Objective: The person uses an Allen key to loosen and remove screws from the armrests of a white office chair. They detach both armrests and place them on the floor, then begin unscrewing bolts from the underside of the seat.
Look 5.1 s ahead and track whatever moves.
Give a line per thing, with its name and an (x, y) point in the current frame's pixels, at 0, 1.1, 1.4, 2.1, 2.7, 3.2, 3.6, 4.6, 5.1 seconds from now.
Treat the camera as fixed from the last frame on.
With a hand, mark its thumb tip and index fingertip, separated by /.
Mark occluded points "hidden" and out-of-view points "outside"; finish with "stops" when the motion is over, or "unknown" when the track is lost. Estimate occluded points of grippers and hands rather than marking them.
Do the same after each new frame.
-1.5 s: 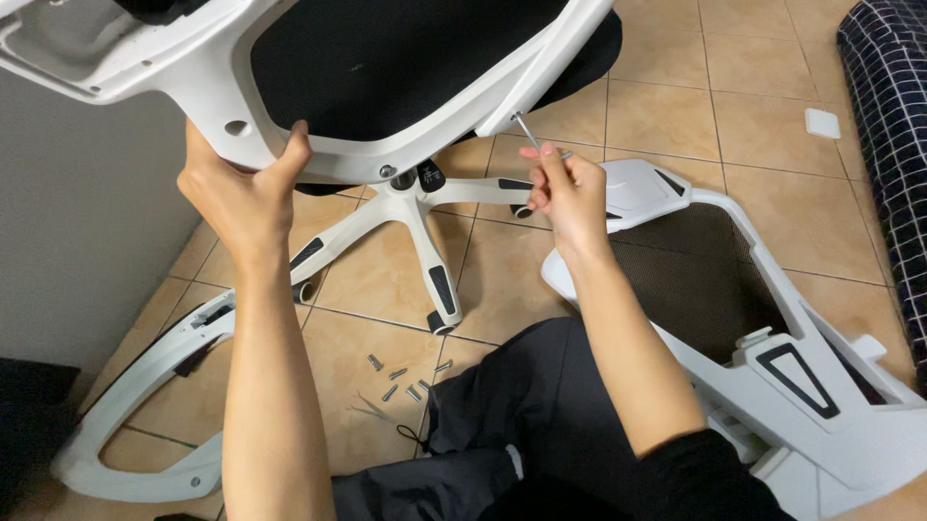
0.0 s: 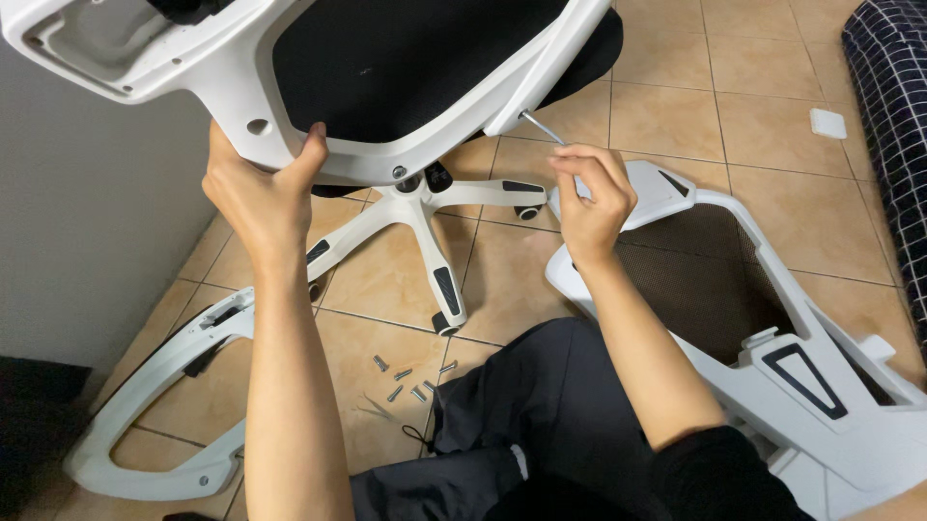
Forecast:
silver L-shaped Allen key: (547, 132) (549, 135) (549, 135) (545, 136) (543, 141) (536, 174) (497, 312) (483, 331) (532, 186)
right hand: (556, 160)/(559, 160) (571, 154)/(570, 153) (564, 152)/(574, 137) (554, 169)/(559, 152) (558, 163)/(565, 149) (569, 160)/(560, 160) (543, 160)/(550, 147) (499, 329)/(499, 326) (523, 208)/(519, 206)

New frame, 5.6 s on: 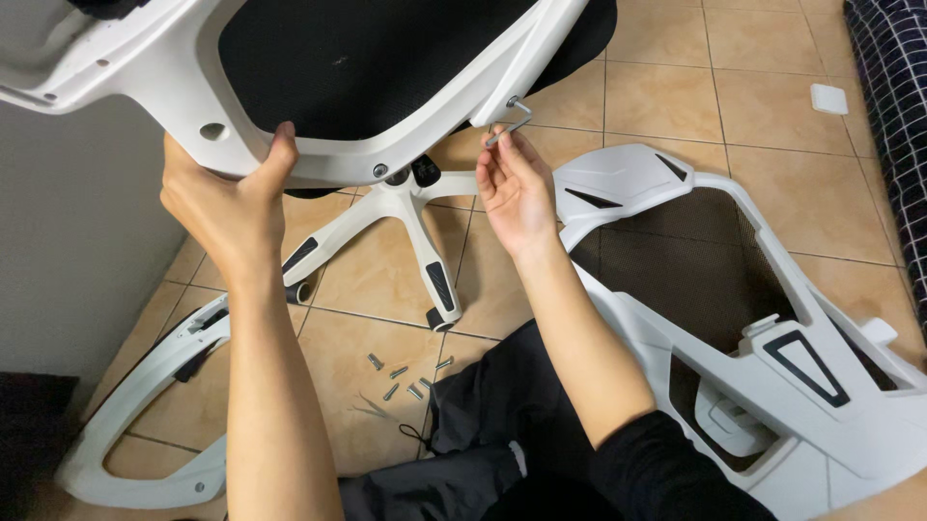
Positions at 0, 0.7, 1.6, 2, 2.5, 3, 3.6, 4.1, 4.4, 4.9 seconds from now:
silver L-shaped Allen key: (513, 127) (507, 131) (541, 127) (558, 102) (557, 100) (550, 111) (524, 137) (545, 132) (538, 133) (531, 131)
right hand: (508, 140)/(500, 133) (497, 148)/(490, 142) (523, 152)/(526, 142) (537, 106)/(519, 102) (505, 106)/(517, 111) (534, 129)/(534, 125) (516, 148)/(503, 153) (539, 130)/(544, 121) (535, 135)/(539, 123) (532, 135)/(531, 123)

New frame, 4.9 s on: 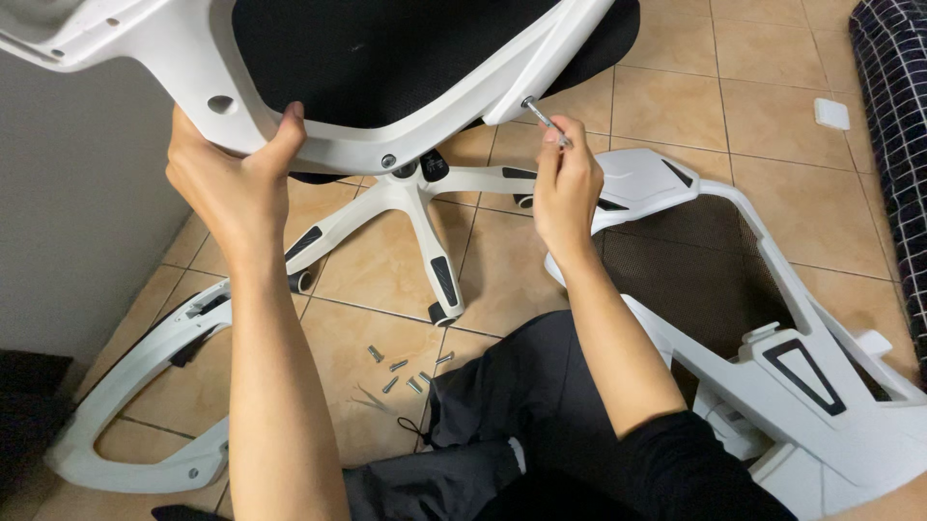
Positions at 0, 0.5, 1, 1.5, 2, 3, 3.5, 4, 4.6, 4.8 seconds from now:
silver L-shaped Allen key: (550, 126) (553, 129) (549, 134) (553, 134) (552, 130) (553, 132) (528, 280) (517, 304) (509, 320) (507, 323)
left hand: (295, 114)/(242, 104) (298, 115)/(242, 104) (297, 112)/(242, 100) (297, 112)/(241, 103) (298, 114)/(245, 104) (297, 114)/(242, 102) (301, 109)/(251, 100) (292, 132)/(243, 109) stops
right hand: (549, 131)/(548, 119) (545, 149)/(553, 111) (553, 163)/(565, 151) (573, 155)/(592, 139) (566, 160)/(572, 148) (570, 156)/(588, 141) (583, 164)/(582, 160) (527, 319)/(533, 307) (534, 325)/(537, 321) (521, 306)/(525, 301)

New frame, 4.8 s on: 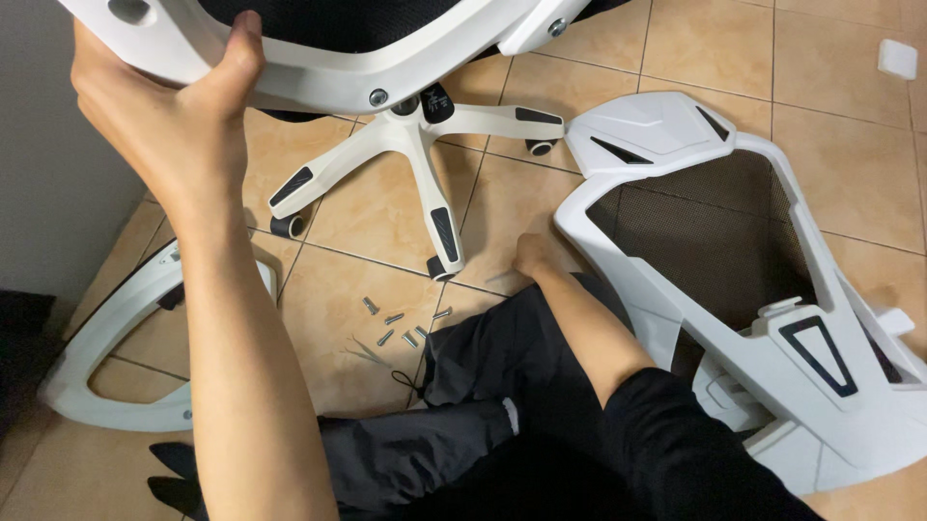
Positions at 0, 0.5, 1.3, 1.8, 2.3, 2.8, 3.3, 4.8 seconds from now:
silver L-shaped Allen key: (501, 275) (547, 194) (529, 58) (520, 74) (520, 62) (524, 76) (556, 34) (566, 38)
silver hex screw: (556, 26) (556, 26) (556, 26) (547, 5) stops
left hand: (241, 51)/(173, 20) (228, 21)/(153, 8) (232, 17)/(163, 7) (234, 14)/(164, 8) (234, 13)/(163, 7) (234, 16)/(160, 7) (230, 18)/(155, 3) (227, 10)/(151, 2)
right hand: (516, 258)/(521, 253) (531, 186)/(529, 179) (552, 51)/(557, 46) (551, 54)/(545, 52) (551, 46)/(545, 46) (550, 47)/(548, 52) (567, 46)/(555, 48) (586, 60)/(591, 52)

